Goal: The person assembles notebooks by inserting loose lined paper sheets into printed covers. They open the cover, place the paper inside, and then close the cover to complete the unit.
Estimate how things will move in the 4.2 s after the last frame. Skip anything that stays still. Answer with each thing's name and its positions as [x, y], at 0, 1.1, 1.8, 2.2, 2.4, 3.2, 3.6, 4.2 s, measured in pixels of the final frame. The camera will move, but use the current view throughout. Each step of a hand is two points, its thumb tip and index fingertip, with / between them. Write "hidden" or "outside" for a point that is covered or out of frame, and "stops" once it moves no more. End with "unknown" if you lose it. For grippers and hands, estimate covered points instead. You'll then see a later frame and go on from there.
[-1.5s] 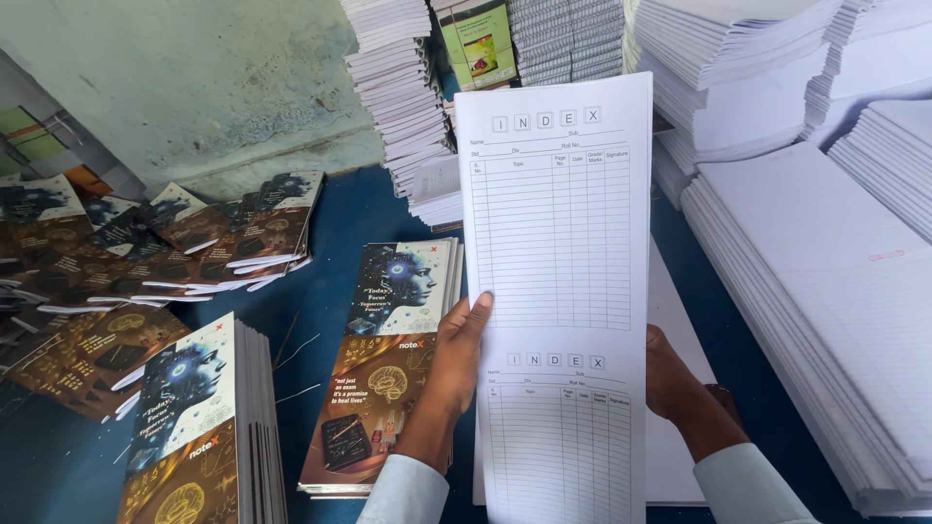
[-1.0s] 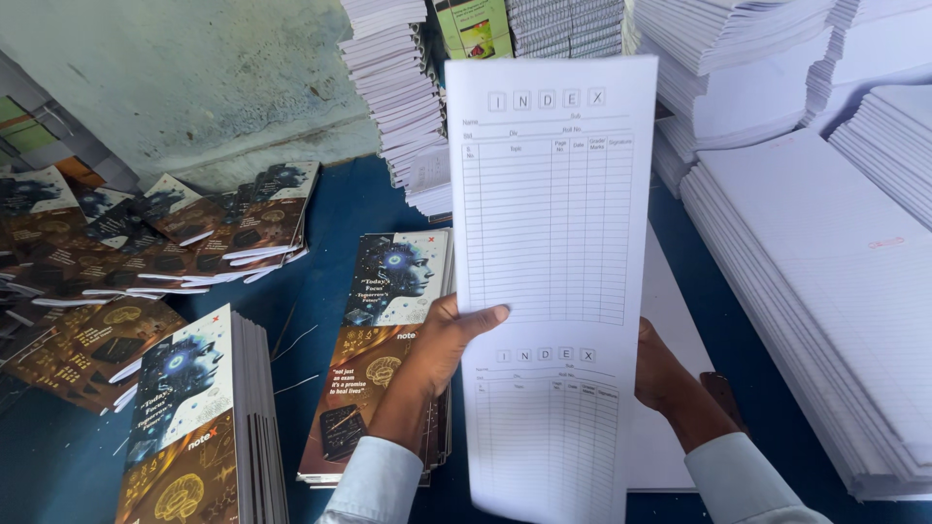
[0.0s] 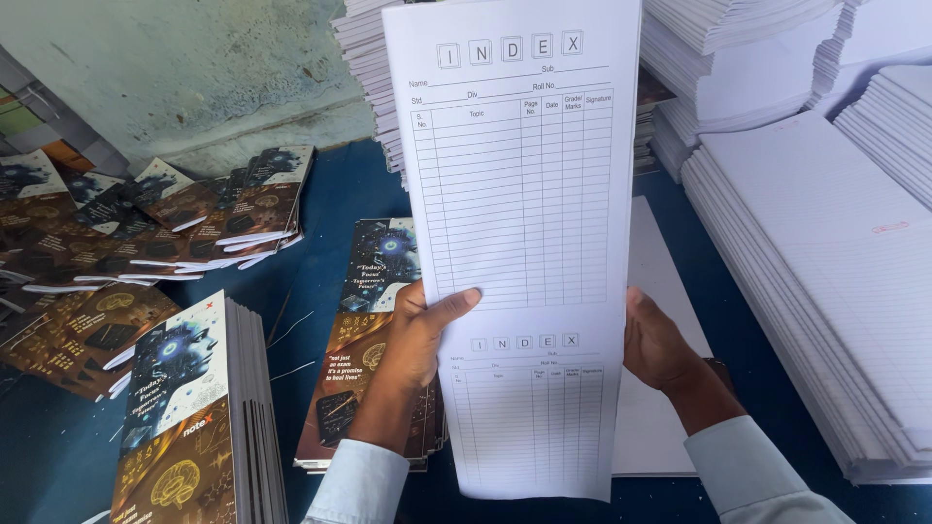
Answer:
folded lined paper sheets with index page: [521, 274] [517, 275] [590, 245] [589, 254] [590, 266] [591, 290] [586, 303] [585, 324]
glossy printed noteX notebook cover: [373, 330] [373, 330] [373, 330] [373, 330] [373, 330] [387, 324] [409, 316] [454, 310]
left hand: [476, 296]/[482, 281] [474, 282]/[477, 269] [504, 419]/[504, 406] [509, 426]/[506, 410] [459, 383]/[459, 376] [435, 389]/[422, 382] [446, 372]/[446, 366] [484, 375]/[491, 369]
right hand: [628, 288]/[574, 280] [570, 314]/[559, 299] [618, 284]/[609, 267] [620, 284]/[616, 264] [624, 283]/[620, 268] [626, 292]/[623, 281] [622, 296]/[620, 287] [618, 317]/[618, 310]

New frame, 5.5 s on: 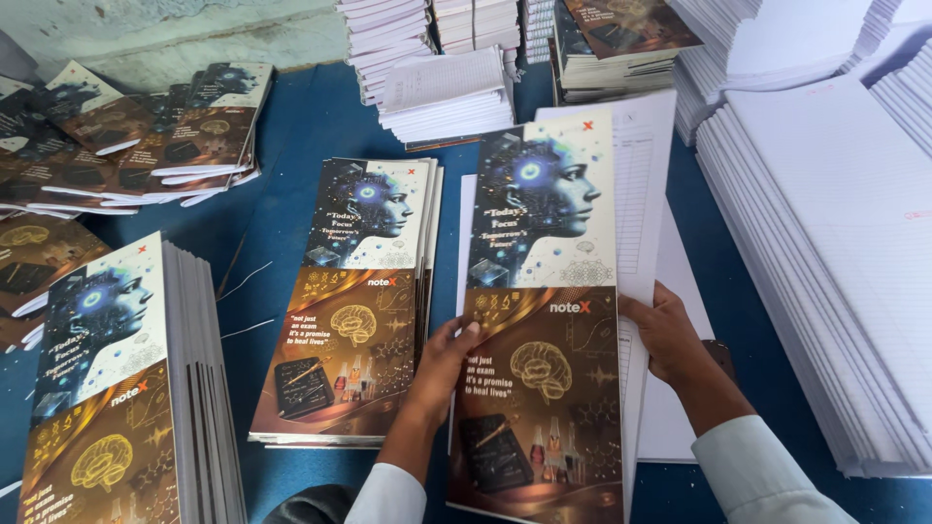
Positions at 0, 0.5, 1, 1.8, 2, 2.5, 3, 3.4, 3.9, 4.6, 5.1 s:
folded lined paper sheets with index page: [632, 291] [647, 266] [558, 38] hidden hidden hidden hidden hidden hidden hidden hidden
glossy printed noteX notebook cover: [542, 306] [547, 303] [548, 302] [546, 299] [546, 299] [545, 299] [546, 300] [549, 297] [550, 293] [533, 290] [488, 271]
left hand: [473, 326]/[465, 319] [453, 311]/[479, 312] [455, 311]/[480, 311] [454, 309]/[480, 312] [455, 311]/[478, 311] [455, 311]/[483, 313] [455, 312]/[482, 313] [462, 311]/[490, 310] [477, 316]/[494, 318] [476, 320]/[480, 307] [445, 312]/[451, 294]
right hand: [616, 298]/[608, 289] [620, 300]/[605, 283] [608, 310]/[595, 292] [605, 323]/[593, 310] [605, 323]/[595, 308] [606, 322]/[594, 305] [606, 323]/[593, 311] [605, 325]/[597, 315] [629, 297]/[608, 311] [590, 327]/[582, 317] [586, 419]/[573, 385]

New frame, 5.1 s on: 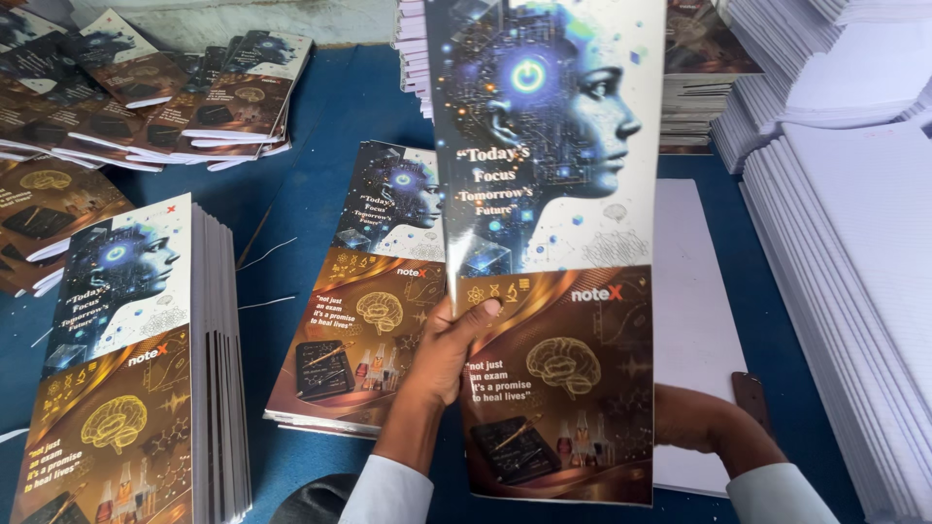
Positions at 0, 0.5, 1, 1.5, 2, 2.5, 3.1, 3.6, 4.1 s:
glossy printed noteX notebook cover: [550, 271] [572, 279] [612, 317] [621, 295] [499, 270] [199, 284] [15, 328] [95, 381] [99, 381]
left hand: [494, 306]/[498, 289] [511, 312]/[515, 301] [551, 339]/[554, 327] [500, 423]/[514, 405] [390, 397]/[401, 337] [101, 355]/[102, 286] outside [47, 396]/[43, 369] [54, 391]/[47, 373]
right hand: [615, 433]/[600, 396] [680, 304]/[631, 312] [675, 298]/[668, 270] [699, 283]/[700, 248] [574, 253]/[572, 212] [271, 250]/[275, 225] [113, 392]/[138, 355] [162, 443]/[180, 392] [171, 444]/[194, 387]

